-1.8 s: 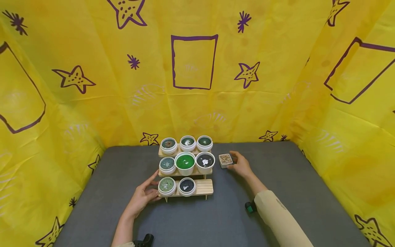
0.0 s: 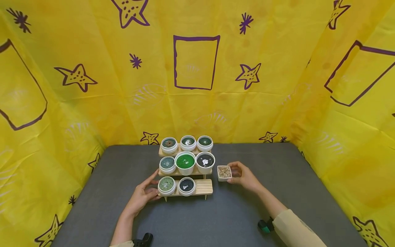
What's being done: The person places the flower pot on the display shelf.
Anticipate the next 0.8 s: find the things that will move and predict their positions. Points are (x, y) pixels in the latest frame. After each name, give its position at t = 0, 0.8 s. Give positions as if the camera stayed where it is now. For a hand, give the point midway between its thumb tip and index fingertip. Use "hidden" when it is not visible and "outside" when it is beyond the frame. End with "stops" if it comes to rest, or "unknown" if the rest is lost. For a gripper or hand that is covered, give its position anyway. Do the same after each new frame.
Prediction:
small square white flower pot with pebbles: (224, 173) (217, 182)
right hand: (226, 175) (219, 184)

